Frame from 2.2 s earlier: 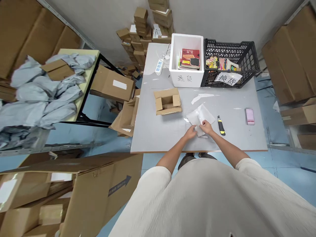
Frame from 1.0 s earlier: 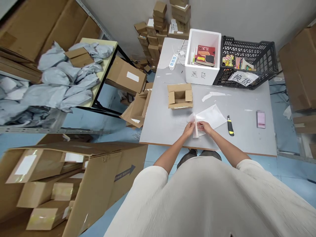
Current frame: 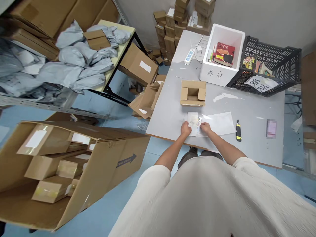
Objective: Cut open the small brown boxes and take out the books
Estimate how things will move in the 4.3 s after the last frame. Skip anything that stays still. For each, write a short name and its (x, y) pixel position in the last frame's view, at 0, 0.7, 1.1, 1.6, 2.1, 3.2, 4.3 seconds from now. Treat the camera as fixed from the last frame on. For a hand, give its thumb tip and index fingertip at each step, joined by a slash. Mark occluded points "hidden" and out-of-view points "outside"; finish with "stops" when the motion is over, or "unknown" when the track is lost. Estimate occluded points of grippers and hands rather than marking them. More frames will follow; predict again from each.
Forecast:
small colorful book: (195, 123) (208, 121) (213, 122) (219, 124) (220, 126) (217, 123) (217, 123)
white translucent wrapping sheet: (212, 123) (195, 123) (203, 123) (205, 123) (208, 127) (203, 120) (204, 98)
left hand: (190, 128)/(189, 124) (179, 121)/(181, 118) (202, 125)/(206, 124) (204, 126)/(203, 123) (207, 127)/(209, 125) (197, 119)/(200, 118) (198, 97)/(198, 97)
right hand: (201, 126)/(200, 125) (213, 121)/(214, 121) (217, 123)/(219, 122) (224, 125)/(225, 124) (225, 127)/(226, 127) (208, 121)/(207, 118) (207, 102)/(210, 95)

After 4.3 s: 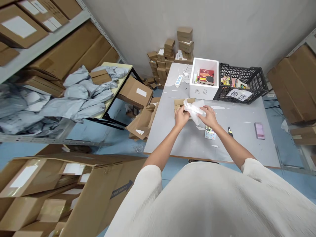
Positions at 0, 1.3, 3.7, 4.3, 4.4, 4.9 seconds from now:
small colorful book: (210, 133) (210, 133) (209, 127) (209, 130) stops
white translucent wrapping sheet: (194, 111) (186, 110) stops
left hand: (188, 111)/(189, 111) (181, 115)/(185, 113) (203, 135)/(205, 129) (205, 141)/(206, 134) (205, 141)/(205, 135) (205, 137)/(206, 134)
right hand: (197, 114)/(199, 108) (188, 115)/(185, 114) (213, 136)/(214, 128) (212, 135)/(213, 130) (212, 135)/(213, 131) (209, 135)/(210, 133)

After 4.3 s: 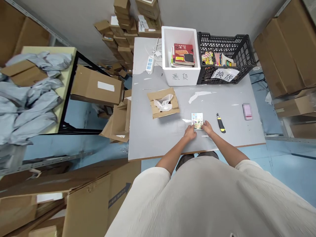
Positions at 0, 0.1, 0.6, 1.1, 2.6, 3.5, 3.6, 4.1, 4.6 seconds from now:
small colorful book: (197, 121) (197, 121) (197, 123) (190, 120) (194, 116) (215, 87) (220, 75) (209, 57) (209, 57)
left hand: (195, 133)/(194, 125) (195, 133)/(194, 126) (194, 129)/(194, 126) (192, 119)/(193, 120) (191, 115)/(190, 116) (212, 95)/(209, 95) (215, 85)/(213, 85) (209, 86)/(207, 86) (205, 91)/(204, 90)
right hand: (201, 126)/(202, 119) (201, 126)/(202, 121) (198, 126)/(198, 124) (195, 127)/(193, 126) (200, 121)/(199, 118) (219, 94)/(220, 94) (224, 82)/(225, 84) (216, 73)/(216, 70) (211, 86)/(210, 85)

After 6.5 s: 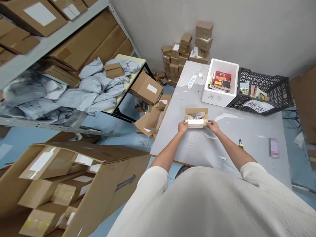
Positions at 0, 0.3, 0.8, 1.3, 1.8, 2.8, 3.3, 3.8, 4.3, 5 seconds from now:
white translucent wrapping sheet: (197, 116) (193, 114) (159, 105) hidden hidden hidden hidden hidden hidden hidden
small open brown box: (197, 118) (193, 117) (169, 107) (140, 106) (140, 106) hidden hidden hidden hidden hidden
right hand: (206, 122)/(206, 122) (203, 120)/(202, 120) (170, 111)/(171, 108) (163, 118)/(163, 115) (167, 128)/(165, 126) (120, 176)/(120, 174) (90, 199)/(90, 198) (76, 190)/(76, 190) (73, 178)/(74, 178) (95, 168)/(96, 162)

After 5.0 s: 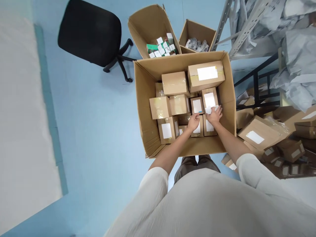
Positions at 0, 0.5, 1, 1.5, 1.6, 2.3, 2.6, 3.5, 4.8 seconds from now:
sealed brown box with two white labels: (210, 101) (207, 103) (202, 112) (264, 146) (274, 161) (272, 197) (278, 200) (300, 216) (300, 216)
left hand: (198, 118)/(200, 114) (196, 120)/(198, 116) (189, 106)/(187, 100) (254, 131)/(258, 119) (266, 144)/(271, 135) (267, 187)/(274, 179) (270, 189)/(273, 181) (262, 172)/(268, 168) (198, 110)/(199, 103)
right hand: (206, 113)/(211, 109) (201, 114)/(209, 109) (204, 132)/(209, 123) (273, 169)/(285, 160) (287, 184)/(297, 175) (286, 209)/(282, 201) (276, 205)/(282, 201) (270, 183)/(273, 173) (217, 106)/(214, 98)

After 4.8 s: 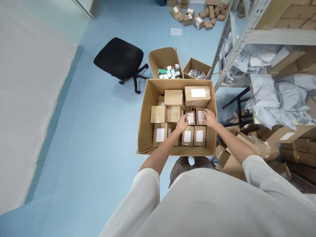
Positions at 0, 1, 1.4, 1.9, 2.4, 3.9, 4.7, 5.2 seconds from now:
long sealed brown box with white label: (197, 95) (196, 100) (195, 109) (198, 128) (236, 171) outside outside hidden
left hand: (187, 120)/(189, 115) (194, 109)/(191, 99) (187, 119)/(188, 108) (183, 133)/(191, 123) (216, 164)/(232, 160) (235, 196)/(247, 194) (170, 142)/(176, 134) (170, 136)/(172, 129)
right hand: (204, 118)/(202, 112) (200, 109)/(198, 104) (200, 117)/(198, 110) (201, 140)/(205, 128) (229, 185)/(242, 177) (249, 204)/(253, 196) (192, 140)/(192, 134) (182, 131)/(180, 127)

